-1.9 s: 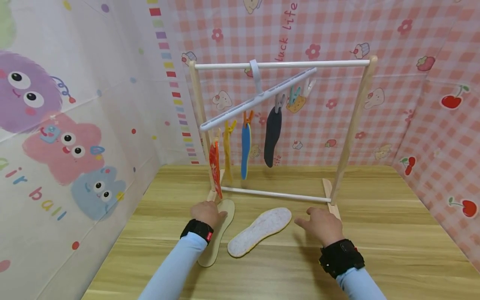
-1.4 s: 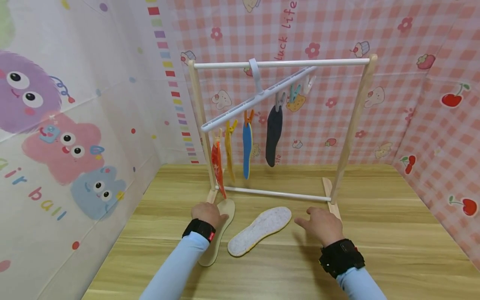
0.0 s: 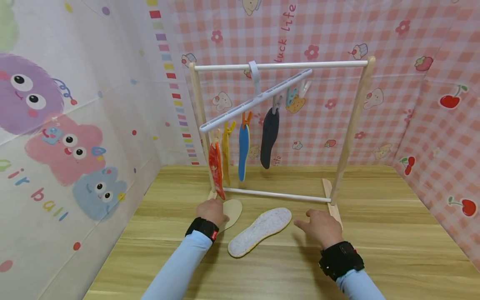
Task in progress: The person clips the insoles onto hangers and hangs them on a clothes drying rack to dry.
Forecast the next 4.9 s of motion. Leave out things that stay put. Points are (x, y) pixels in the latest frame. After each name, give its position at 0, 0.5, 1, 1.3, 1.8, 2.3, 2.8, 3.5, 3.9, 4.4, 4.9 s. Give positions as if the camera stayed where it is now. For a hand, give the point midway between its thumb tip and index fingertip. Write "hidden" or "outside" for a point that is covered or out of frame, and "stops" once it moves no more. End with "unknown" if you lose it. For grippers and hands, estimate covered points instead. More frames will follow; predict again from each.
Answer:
blue insole with cream underside: (218, 227) (223, 221) (233, 209) (237, 204) (242, 196) (245, 191) (249, 185) (250, 179) (240, 174) (237, 174) (247, 171)
left hand: (224, 212) (227, 208) (235, 202) (239, 198) (245, 193) (247, 188) (250, 180) (252, 172) (242, 171) (238, 170) (248, 168)
right hand: (297, 216) (297, 215) (296, 214) (296, 214) (298, 212) (299, 208) (302, 200) (304, 182) (304, 179) (304, 173) (304, 157)

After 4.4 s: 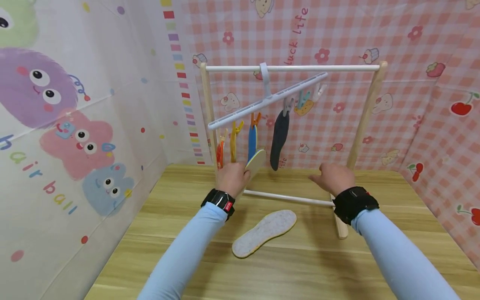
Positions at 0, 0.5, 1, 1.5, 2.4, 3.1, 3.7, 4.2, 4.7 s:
blue insole with cream underside: (244, 174) (252, 172) (259, 167) (268, 163) (277, 160) (286, 155) (295, 151) (302, 144) (308, 142)
left hand: (245, 171) (254, 169) (262, 165) (271, 161) (280, 159) (287, 156) (293, 154) (298, 149) (305, 154)
right hand: (311, 175) (311, 160) (309, 137) (307, 120) (305, 108) (310, 111) stops

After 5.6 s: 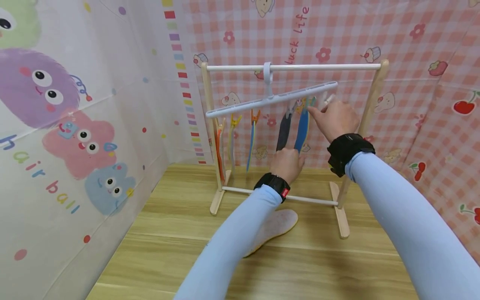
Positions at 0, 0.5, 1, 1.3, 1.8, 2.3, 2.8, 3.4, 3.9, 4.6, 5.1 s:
left hand: (297, 160) (286, 164) (269, 171) (263, 176) (252, 180) (247, 185) (256, 202) (265, 215) (267, 219) stops
right hand: (310, 117) (312, 126) (315, 147) (314, 164) (307, 188) (303, 198) (304, 206) (305, 211) stops

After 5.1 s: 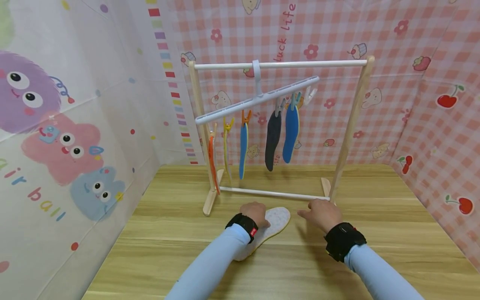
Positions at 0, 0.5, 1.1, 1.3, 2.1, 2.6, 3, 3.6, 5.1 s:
gray and yellow insole: (262, 232) (262, 232) (264, 228) (267, 222) (271, 197) (273, 188) (273, 184) (274, 178) (285, 159)
left hand: (263, 220) (264, 219) (266, 214) (268, 209) (267, 188) (269, 182) (269, 179) (269, 174) (281, 155)
right hand: (300, 210) (300, 207) (301, 207) (301, 207) (305, 199) (308, 181) (308, 168) (311, 154) (305, 108)

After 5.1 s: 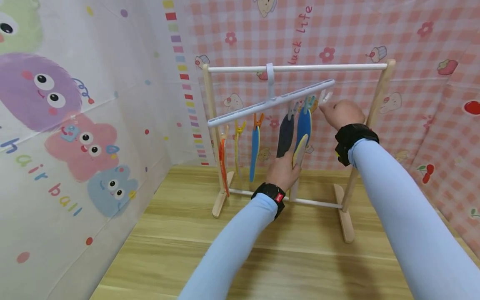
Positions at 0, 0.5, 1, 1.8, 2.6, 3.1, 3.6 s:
gray and yellow insole: (296, 164) (295, 164) (293, 162) (307, 159) (319, 150) (324, 149) (313, 137)
left hand: (292, 160) (290, 160) (289, 159) (303, 161) (315, 150) (322, 155) unknown
right hand: (319, 112) (319, 104) (315, 103) (327, 114) (330, 116) (330, 117) unknown

